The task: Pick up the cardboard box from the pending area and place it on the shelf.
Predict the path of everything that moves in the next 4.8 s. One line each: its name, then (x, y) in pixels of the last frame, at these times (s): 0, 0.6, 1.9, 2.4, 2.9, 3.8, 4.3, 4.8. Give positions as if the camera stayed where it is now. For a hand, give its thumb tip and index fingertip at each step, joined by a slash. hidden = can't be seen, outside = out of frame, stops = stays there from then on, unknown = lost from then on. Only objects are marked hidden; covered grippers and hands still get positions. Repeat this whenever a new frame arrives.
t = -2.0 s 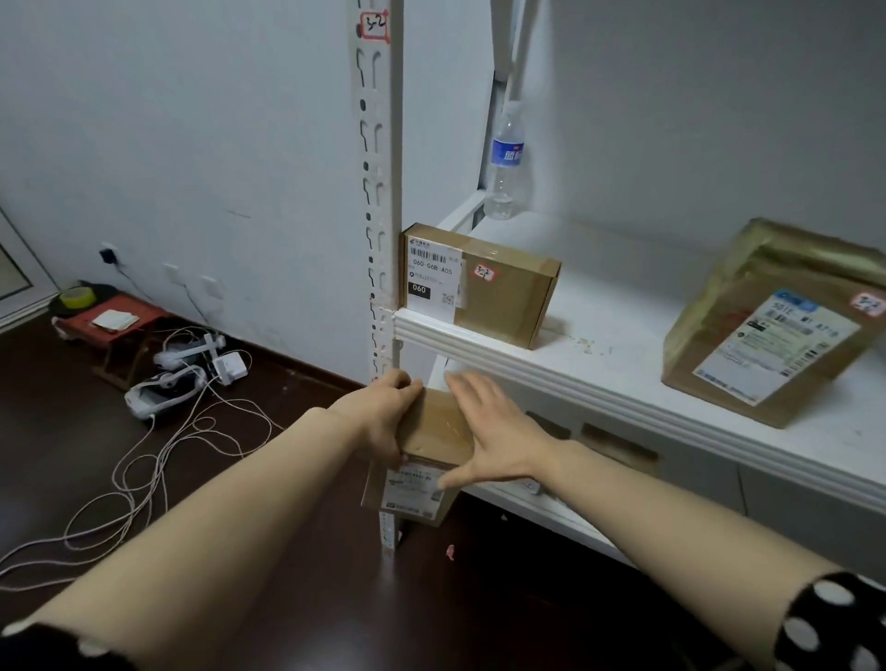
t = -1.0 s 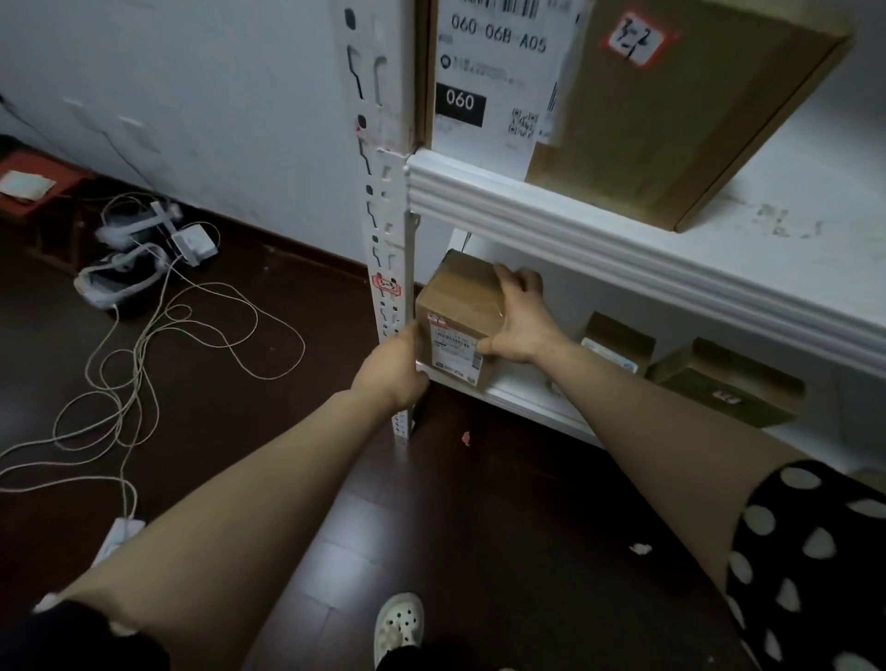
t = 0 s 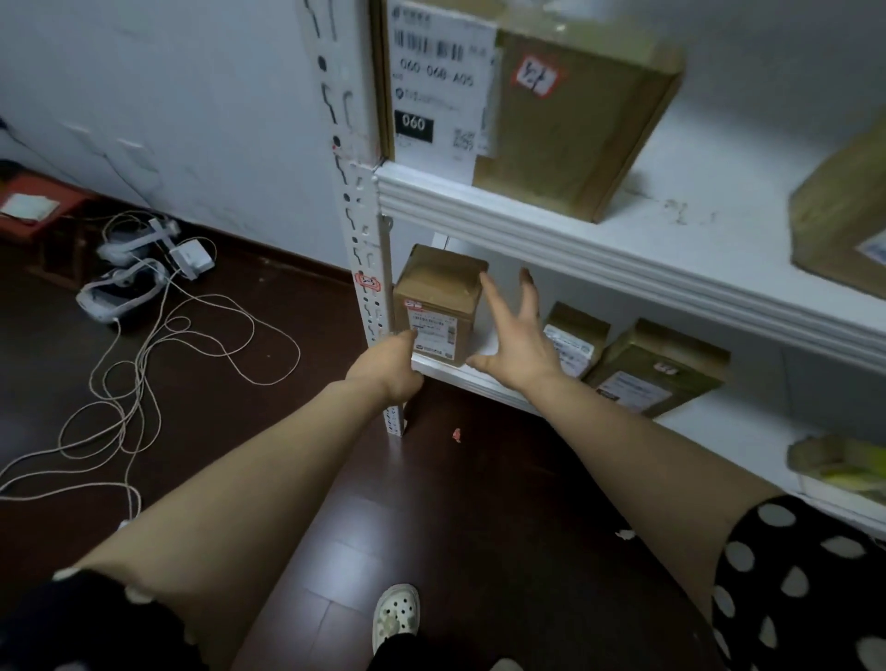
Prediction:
left hand: (413, 371)/(420, 343) outside/(826, 584) unknown
right hand: (467, 360)/(484, 270) outside unknown

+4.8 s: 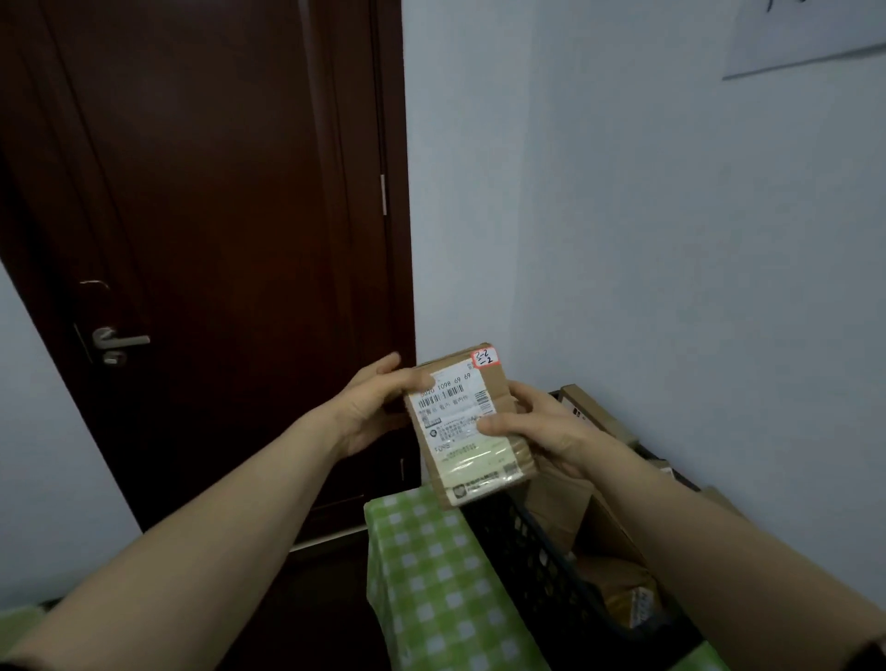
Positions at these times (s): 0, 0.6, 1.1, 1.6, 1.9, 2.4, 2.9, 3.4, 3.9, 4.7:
orange-taped cardboard box with pale green label: (468, 423) (453, 413) (450, 411) (418, 426) (288, 503) outside hidden hidden hidden hidden
left hand: (435, 389)/(426, 361) (449, 416)/(446, 399) (447, 411)/(434, 389) (412, 425)/(399, 407) (288, 503)/(270, 483) outside unknown
right hand: (469, 434)/(477, 389) (465, 419)/(475, 380) (460, 410)/(473, 372) (422, 424)/(432, 391) (301, 495)/(317, 452) outside unknown

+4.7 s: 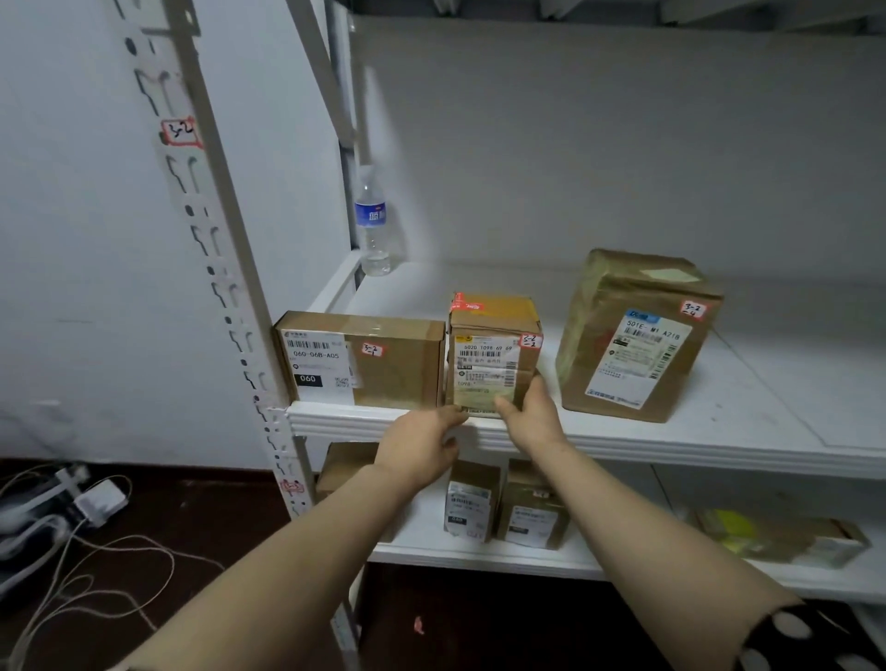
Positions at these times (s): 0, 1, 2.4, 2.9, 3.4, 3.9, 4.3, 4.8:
orange-taped cardboard box with pale green label: (493, 354) (498, 373) stops
left hand: (457, 437)/(470, 405) (699, 667)/(718, 609) unknown
right hand: (501, 399)/(513, 377) outside unknown

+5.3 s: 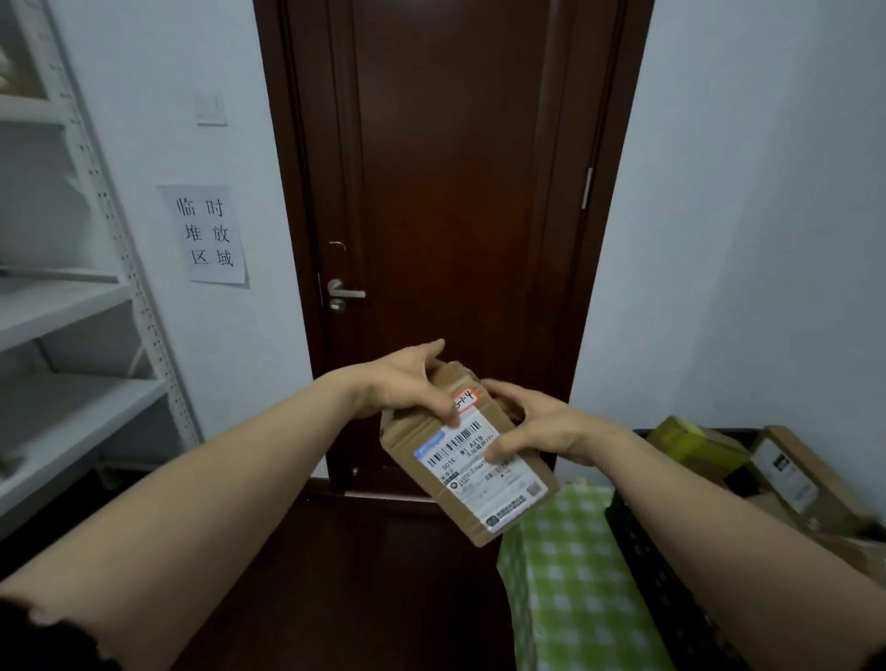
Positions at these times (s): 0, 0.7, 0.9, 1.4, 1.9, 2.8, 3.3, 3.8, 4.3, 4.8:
creased cardboard box with blue-cornered label: (468, 454) (450, 406) (444, 407) (384, 413) (99, 504) outside outside outside outside outside
left hand: (460, 428)/(439, 345) (446, 417)/(431, 387) (435, 404)/(423, 385) (375, 414)/(363, 392) (90, 499)/(81, 488) outside outside outside outside unknown
right hand: (482, 462)/(479, 383) (458, 413)/(466, 382) (455, 414)/(461, 379) (390, 408)/(397, 386) (126, 491)/(138, 464) outside outside outside outside outside

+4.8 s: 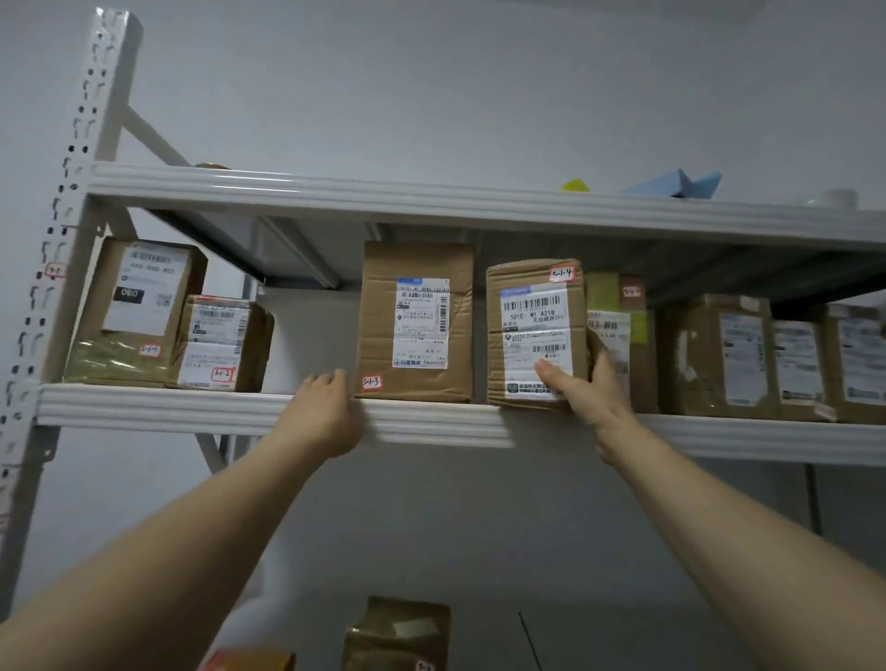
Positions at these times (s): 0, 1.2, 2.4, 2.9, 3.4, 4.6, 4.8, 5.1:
creased cardboard box with blue-cornered label: (537, 333) (513, 343) hidden hidden hidden hidden hidden hidden
left hand: (346, 410)/(339, 378) (342, 426)/(346, 405) unknown
right hand: (530, 358)/(568, 335) (535, 382)/(568, 357) unknown

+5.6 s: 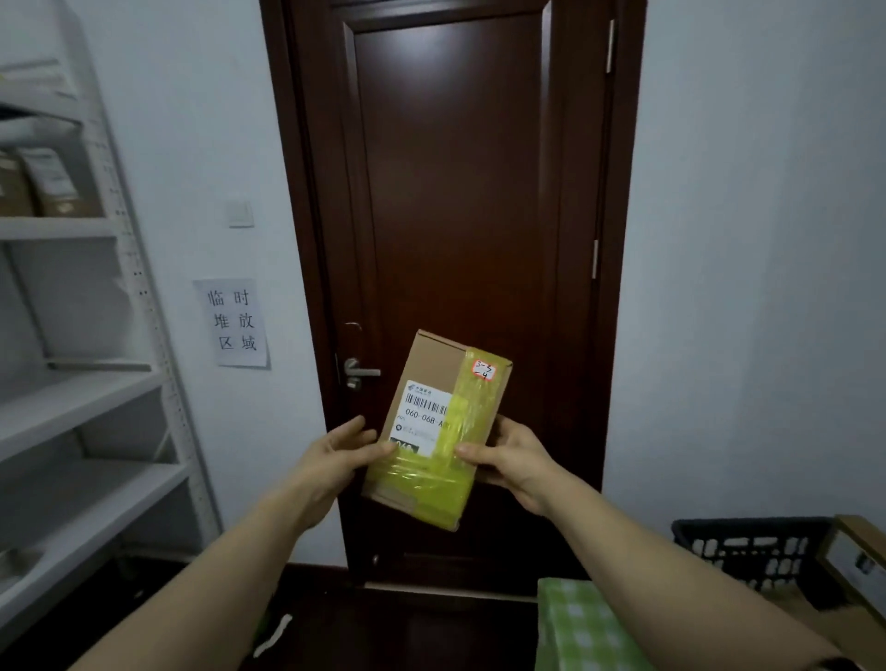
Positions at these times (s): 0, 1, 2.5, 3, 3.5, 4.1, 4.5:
flat cardboard box with yellow tape: (438, 429) (254, 430) outside outside outside outside outside
left hand: (393, 449)/(370, 421) (197, 487)/(192, 450) outside outside outside outside outside
right hand: (449, 453)/(461, 422) (264, 441)/(272, 414) outside outside outside outside outside

